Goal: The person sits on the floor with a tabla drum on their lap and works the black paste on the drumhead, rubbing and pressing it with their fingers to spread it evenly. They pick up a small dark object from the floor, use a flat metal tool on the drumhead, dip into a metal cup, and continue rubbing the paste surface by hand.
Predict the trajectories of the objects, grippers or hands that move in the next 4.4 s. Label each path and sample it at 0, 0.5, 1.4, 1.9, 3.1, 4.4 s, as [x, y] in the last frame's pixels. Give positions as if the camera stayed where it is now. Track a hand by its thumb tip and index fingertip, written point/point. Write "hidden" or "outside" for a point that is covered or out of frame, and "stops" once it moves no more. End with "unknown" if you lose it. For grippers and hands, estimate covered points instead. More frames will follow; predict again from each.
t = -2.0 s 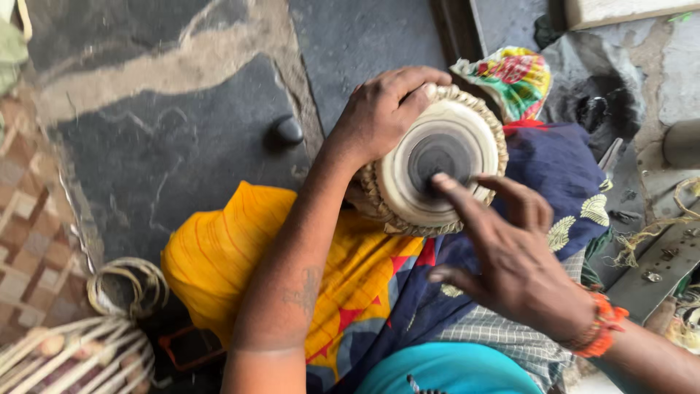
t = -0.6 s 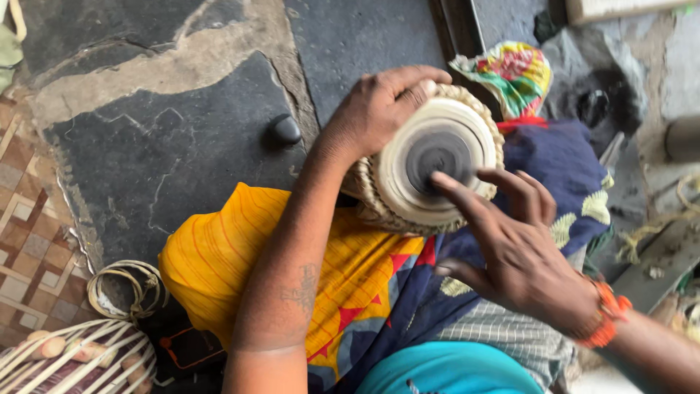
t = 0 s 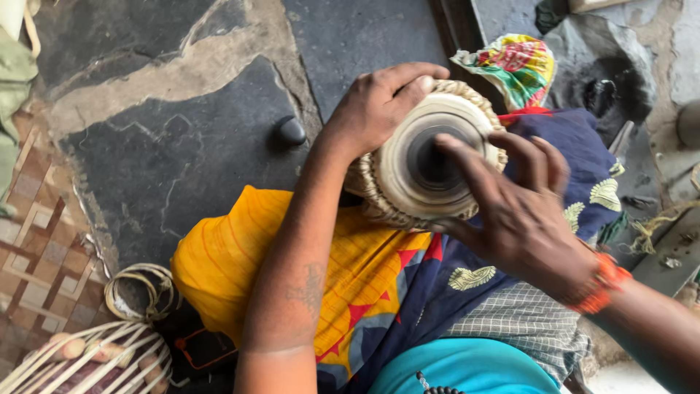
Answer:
left hand: [430, 80]/[442, 71] [428, 78]/[439, 67] [424, 77]/[425, 51] [428, 82]/[440, 77] [427, 85]/[439, 78] [418, 72]/[416, 55]
right hand: [438, 232]/[448, 141] [442, 252]/[457, 149] [473, 161]/[492, 100] [443, 242]/[454, 151] [435, 240]/[440, 150] [459, 171]/[489, 106]

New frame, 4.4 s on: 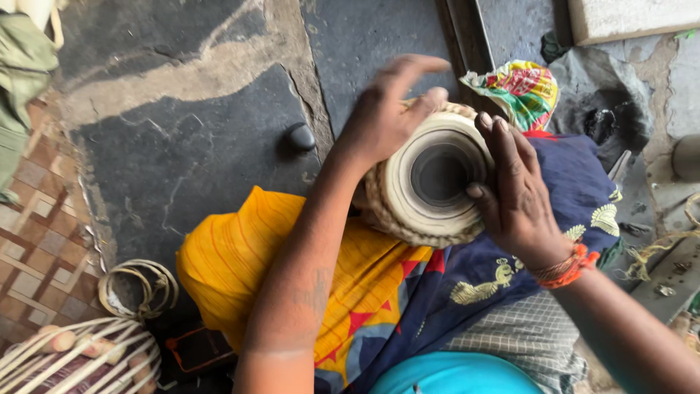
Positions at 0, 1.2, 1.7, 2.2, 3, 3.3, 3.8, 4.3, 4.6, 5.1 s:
left hand: [433, 89]/[431, 73] [442, 100]/[450, 101] [441, 99]/[447, 100] [442, 99]/[448, 100] [443, 98]/[451, 97] [419, 91]/[401, 69] [438, 104]/[448, 99] [438, 101]/[451, 96] stops
right hand: [468, 186]/[500, 125] [439, 286]/[446, 191] [430, 278]/[434, 187] [428, 255]/[437, 174] [432, 244]/[449, 159] [463, 226]/[496, 159] [449, 259]/[472, 172] [432, 273]/[434, 181] [445, 279]/[457, 181] [438, 286]/[443, 191]

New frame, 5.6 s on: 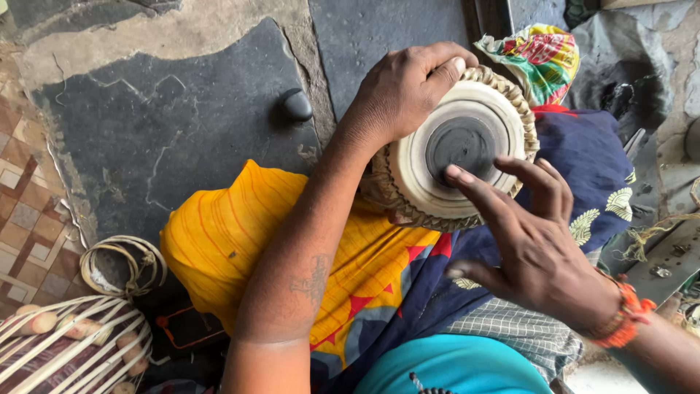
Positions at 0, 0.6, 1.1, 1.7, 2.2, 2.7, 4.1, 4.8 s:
left hand: [458, 63]/[468, 59] [460, 60]/[470, 53] [458, 60]/[473, 38] [453, 69]/[467, 52] [454, 67]/[467, 52] [452, 67]/[468, 50] [459, 69]/[462, 57] [460, 63]/[464, 49]
right hand: [449, 276]/[463, 173] [443, 227]/[470, 127] [468, 218]/[494, 140] [447, 243]/[458, 152] [463, 264]/[475, 168] [449, 237]/[457, 147] [443, 236]/[458, 143] [470, 227]/[497, 144]

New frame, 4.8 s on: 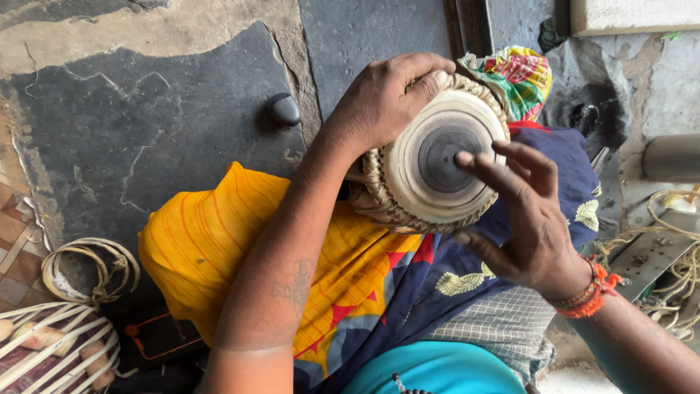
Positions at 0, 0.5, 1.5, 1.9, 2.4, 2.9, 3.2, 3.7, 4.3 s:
left hand: [445, 77]/[450, 64] [439, 80]/[446, 69] [438, 80]/[446, 69] [440, 81]/[449, 69] [434, 71]/[434, 64] [441, 78]/[450, 66] [443, 86]/[452, 72] [441, 85]/[450, 73] [441, 78]/[446, 67]
right hand: [452, 235]/[479, 156] [429, 247]/[445, 161] [444, 259]/[455, 173] [424, 253]/[445, 164] [440, 229]/[471, 145] [438, 261]/[454, 171] [428, 258]/[446, 168] [429, 236]/[450, 148] [439, 251]/[462, 165]

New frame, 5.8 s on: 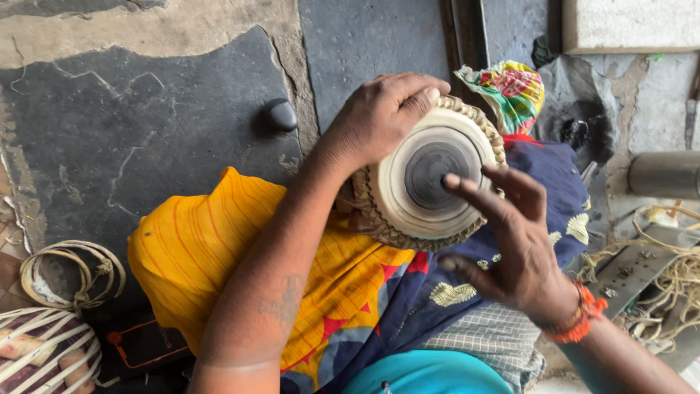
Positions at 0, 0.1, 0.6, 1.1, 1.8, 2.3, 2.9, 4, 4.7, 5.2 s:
left hand: [436, 90]/[443, 81] [434, 92]/[440, 88] [436, 102]/[443, 94] [415, 85]/[394, 84] [431, 102]/[444, 85] [431, 96]/[442, 82] [433, 92]/[439, 79] [425, 92]/[424, 85] [432, 99]/[440, 88] [431, 102]/[441, 92]
right hand: [437, 263]/[462, 182] [428, 282]/[449, 193] [415, 256]/[441, 173] [441, 232]/[477, 158] [412, 268]/[437, 188] [431, 239]/[461, 157] [439, 258]/[466, 179] [428, 242]/[458, 161] [425, 276]/[444, 187] [410, 257]/[436, 168]

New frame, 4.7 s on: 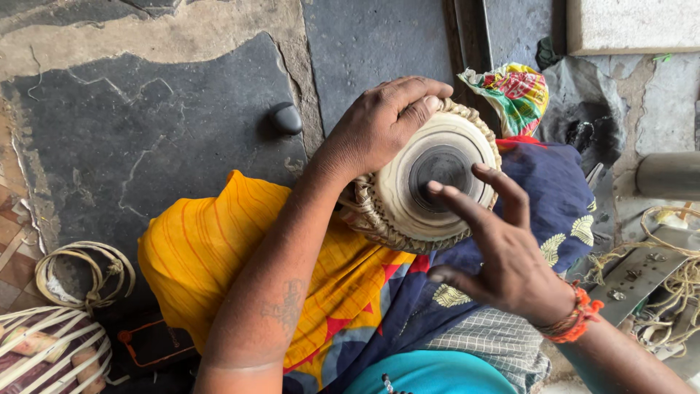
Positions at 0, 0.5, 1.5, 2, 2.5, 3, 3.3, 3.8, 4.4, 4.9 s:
small tabla drum with black centre: [433, 175] [432, 177] [423, 163] [430, 178] [431, 179] [431, 179] [430, 179] [417, 173] [429, 173] [429, 173]
flat metal blade tool: [594, 175] [594, 175] [594, 175] [594, 175] [594, 175] [594, 175] [594, 175] [594, 175] [594, 175] [597, 189]
left hand: [434, 101]/[443, 90] [433, 104]/[443, 94] [396, 82]/[377, 74] [428, 98]/[436, 94] [430, 101]/[438, 99] [431, 103]/[436, 98] [426, 102]/[432, 97] [407, 94]/[415, 88] [346, 95]/[354, 77] [358, 182]/[363, 161]
right hand: [428, 277]/[446, 188] [413, 258]/[438, 169] [434, 242]/[473, 167] [432, 287]/[446, 193] [411, 277]/[432, 181] [416, 260]/[439, 164] [418, 254]/[446, 162] [624, 196]/[678, 160] [570, 214]/[587, 201] [550, 203]/[559, 204]

